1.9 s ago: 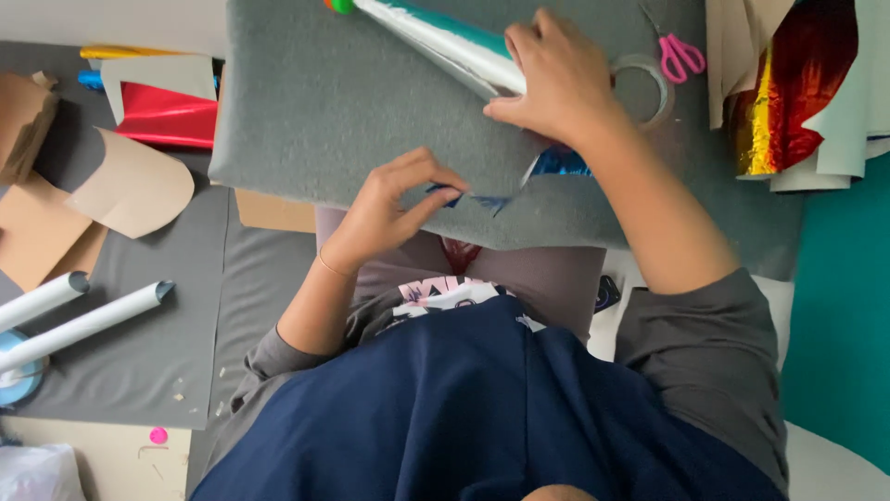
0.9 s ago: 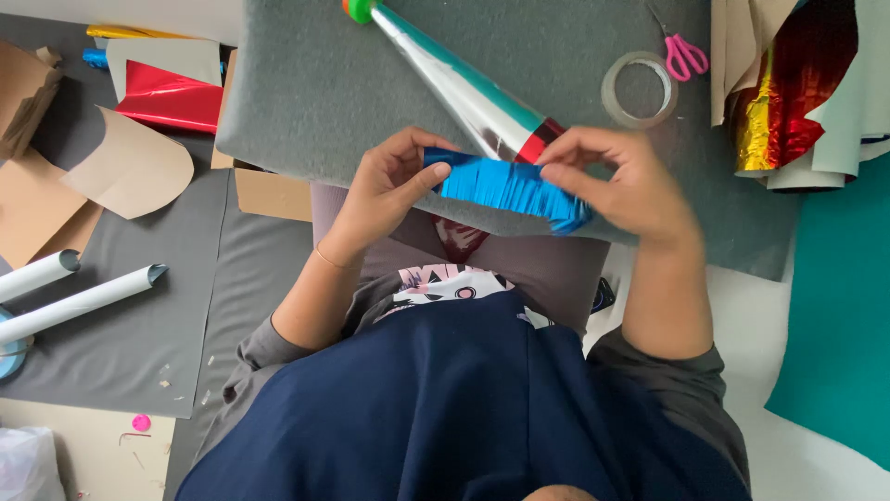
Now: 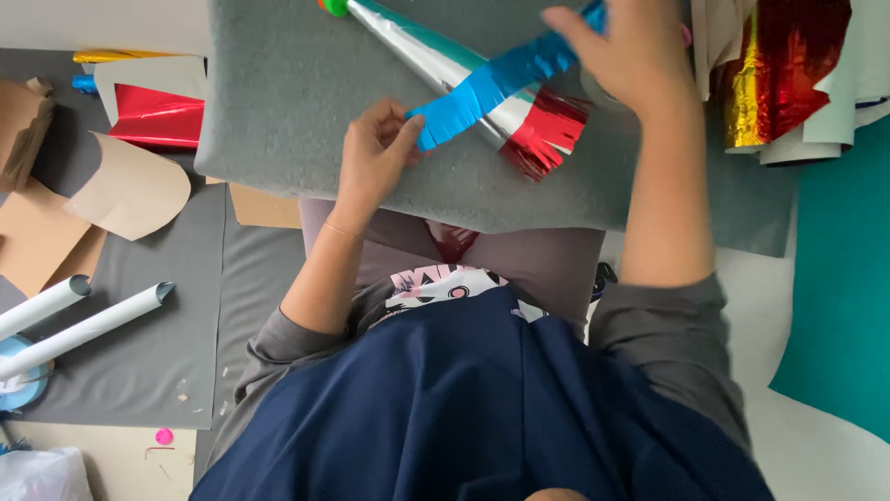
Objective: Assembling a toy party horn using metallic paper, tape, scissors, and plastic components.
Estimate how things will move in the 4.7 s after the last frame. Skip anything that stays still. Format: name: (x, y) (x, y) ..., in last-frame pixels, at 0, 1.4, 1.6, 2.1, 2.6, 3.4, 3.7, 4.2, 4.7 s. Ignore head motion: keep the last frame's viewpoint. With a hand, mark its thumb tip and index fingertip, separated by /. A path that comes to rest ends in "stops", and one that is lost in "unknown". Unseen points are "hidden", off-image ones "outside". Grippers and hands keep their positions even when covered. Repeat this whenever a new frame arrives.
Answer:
blue fringed foil strip: (501, 79) (577, 61) stops
clear tape roll: (606, 81) (512, 222) (507, 224) (505, 220) (503, 218) (503, 223) (497, 209) (489, 207) (484, 213)
left hand: (417, 123)/(413, 127) (476, 220)/(506, 214) (495, 216)/(498, 222) (485, 204)/(487, 219) (473, 186)/(485, 212) (497, 198)/(498, 219) (475, 179)/(482, 205) (465, 173)/(466, 204) (449, 167)/(458, 208)
right hand: (555, 22)/(589, 21) (552, 246)/(531, 243) (523, 251)/(514, 241) (522, 236)/(509, 233) (524, 241)/(508, 245) (515, 239)/(519, 258) (518, 230)/(516, 246) (518, 227)/(498, 232) (521, 236)/(497, 243)

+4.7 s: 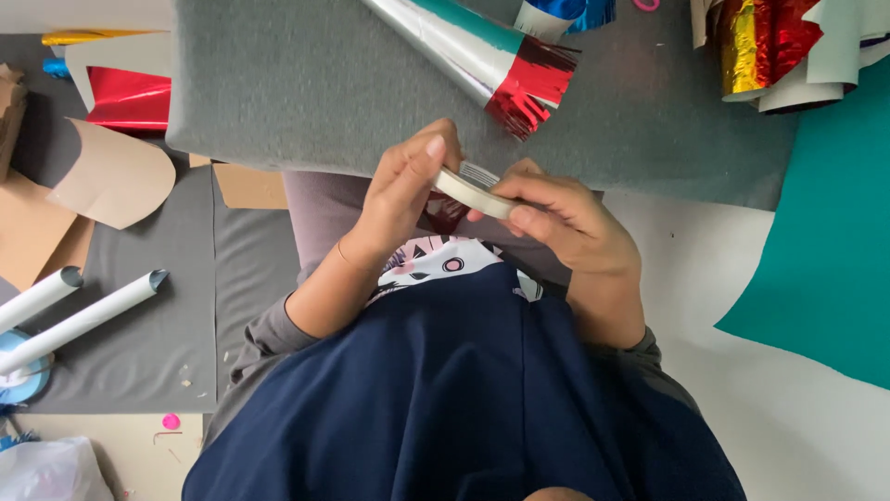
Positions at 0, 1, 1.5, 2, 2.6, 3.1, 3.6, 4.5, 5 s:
clear tape roll: (473, 189) (480, 200) (482, 193) (483, 192) (480, 192) (487, 192) (458, 138) (448, 157) (483, 235)
left hand: (434, 142)/(446, 186) (457, 146)/(444, 202) (453, 144)/(444, 200) (454, 144)/(448, 198) (447, 143)/(446, 198) (469, 170)/(463, 206) (481, 194)/(470, 173) (493, 204)/(476, 179) (487, 225)/(488, 173)
right hand: (513, 213)/(488, 221) (504, 223)/(486, 240) (508, 219)/(485, 230) (503, 214)/(488, 226) (504, 217)/(486, 224) (513, 207)/(492, 216) (529, 166)/(525, 158) (525, 194)/(518, 200) (495, 192)/(506, 189)

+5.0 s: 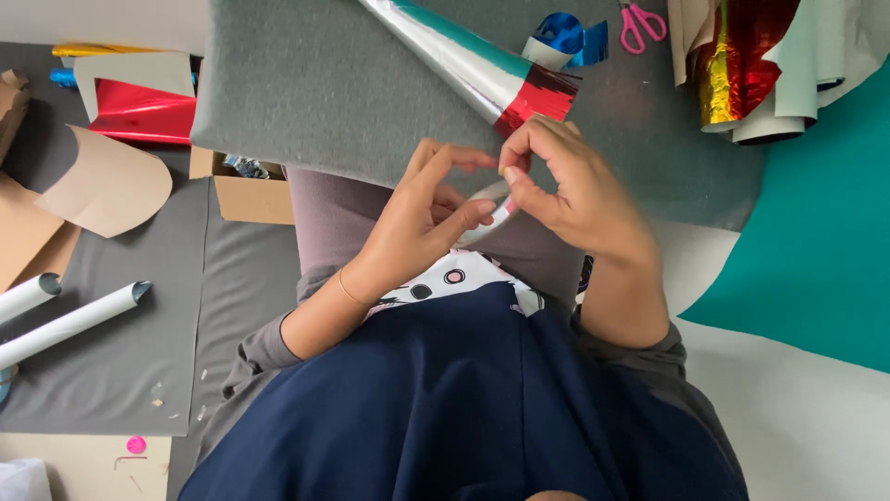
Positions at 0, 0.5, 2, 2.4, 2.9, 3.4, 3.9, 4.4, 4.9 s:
blue fringed foil strip: (565, 40) (565, 40) (565, 40) (565, 40) (565, 40) (565, 40) (565, 40) (565, 40) (522, 34)
clear tape roll: (487, 212) (471, 187) outside outside outside outside outside outside outside
pink-handled scissors: (634, 18) (634, 18) outside outside outside outside outside outside outside
left hand: (490, 202)/(493, 158) (478, 200)/(481, 163) outside outside outside outside outside outside outside
right hand: (500, 173)/(508, 171) (561, 121)/(547, 94) (652, 29)/(662, 2) outside outside outside outside outside outside

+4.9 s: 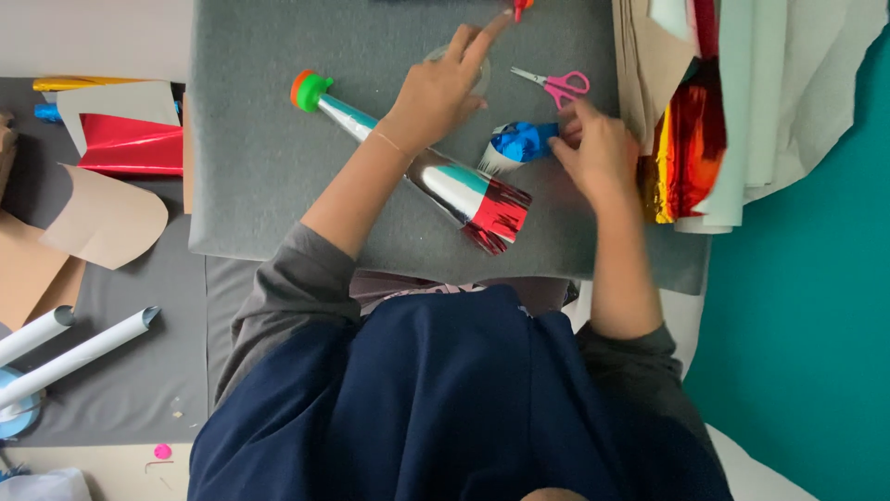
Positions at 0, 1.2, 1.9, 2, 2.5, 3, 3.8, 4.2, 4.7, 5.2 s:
blue fringed foil strip: (520, 145) (434, 240) (405, 182) (407, 182) (419, 191) (434, 228) (446, 267) (439, 272) (419, 220) (423, 212)
metallic cone party horn: (424, 167) (424, 167) (424, 167) (424, 167) (424, 167) (424, 167) (428, 189) (427, 184) (443, 168) (439, 177)
clear tape roll: (458, 75) (404, 115) stops
left hand: (474, 99)/(501, 21) (450, 232)/(448, 152) (414, 186)/(394, 110) (416, 186)/(406, 119) (425, 195)/(423, 131) (423, 216)/(430, 165) (359, 137)/(316, 142) (381, 140)/(339, 127) (418, 164)/(423, 130) (414, 173)/(431, 137)
right hand: (563, 138)/(566, 116) (479, 151)/(480, 132) (488, 171)/(490, 159) (474, 176)/(475, 162) (460, 177)/(467, 156) (467, 190)/(470, 189) (491, 264)/(490, 267) (475, 264)/(473, 269) (463, 192)/(462, 189) (433, 160)/(433, 159)

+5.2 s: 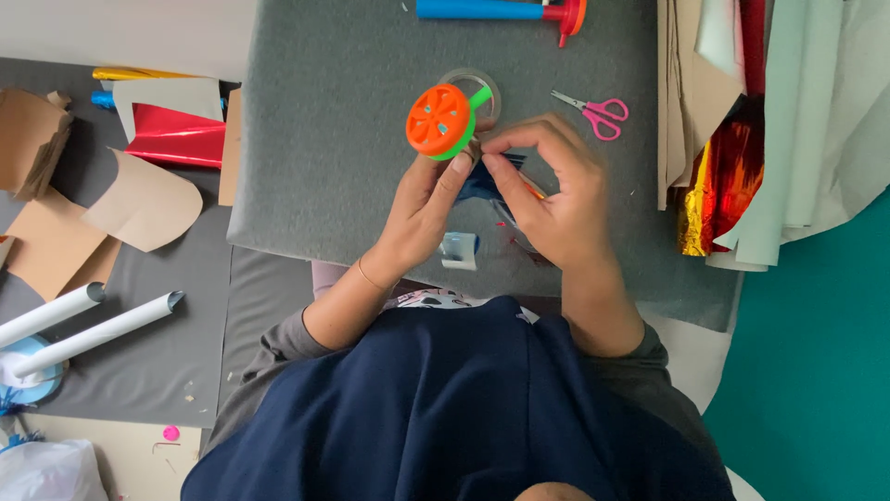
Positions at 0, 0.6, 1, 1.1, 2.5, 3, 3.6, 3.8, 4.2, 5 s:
blue fringed foil strip: (470, 202) (474, 187) (473, 197) (481, 194) (493, 164) (491, 183) (477, 217) (470, 213) (469, 221) (454, 171)
metallic cone party horn: (480, 170) (479, 169) (480, 172) (481, 173) (493, 168) (499, 191) (484, 224) (480, 221) (479, 227) (458, 172)
left hand: (460, 163)/(480, 128) (468, 164)/(486, 123) (475, 179)/(485, 148) (475, 177)/(486, 151) (484, 169)/(463, 135) (468, 182)/(462, 176) (462, 227)/(463, 157) (457, 223)/(465, 166) (441, 234)/(443, 194) (449, 177)/(436, 153)
right hand: (484, 150)/(485, 149) (485, 149)/(482, 145) (482, 156)/(485, 148) (480, 157)/(486, 147) (484, 198)/(517, 151) (491, 219)/(512, 157) (505, 236)/(482, 181) (505, 230)/(479, 183) (505, 235)/(478, 184) (466, 202)/(488, 143)

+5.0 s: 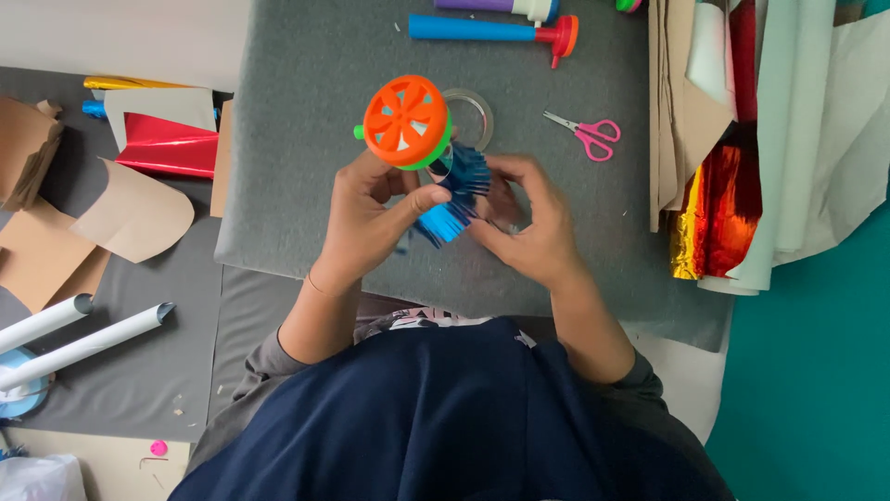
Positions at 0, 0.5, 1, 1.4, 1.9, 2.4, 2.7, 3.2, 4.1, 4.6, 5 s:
blue fringed foil strip: (452, 195) (452, 193) (412, 165) (413, 155) (423, 159) stops
clear tape roll: (460, 121) (460, 121) (460, 121) (460, 121) (493, 104) (502, 196) (499, 180) (512, 191) (526, 202) (510, 187) (502, 191)
pink-handled scissors: (587, 134) (587, 134) (587, 134) (587, 134) (587, 134) (587, 134) (587, 134) (587, 134) (588, 131) (567, 155) (584, 231)
left hand: (447, 194)/(434, 169) (435, 189)/(427, 147) (410, 156)/(406, 140) (405, 158)/(386, 126) (405, 160)/(394, 127) (479, 194)/(495, 167) (486, 198)/(502, 185) (519, 230)/(522, 187) (518, 233)/(525, 172) (508, 214)/(509, 151) (509, 213)/(514, 154)
right hand: (463, 217)/(485, 159) (462, 238)/(475, 178) (428, 180)/(437, 174) (442, 162)/(459, 144) (514, 136)/(515, 131) (527, 206)/(526, 191) (549, 191)/(550, 173) (552, 191)/(554, 190) (615, 148)/(610, 132) (571, 180)/(575, 153) (569, 229)/(582, 188)

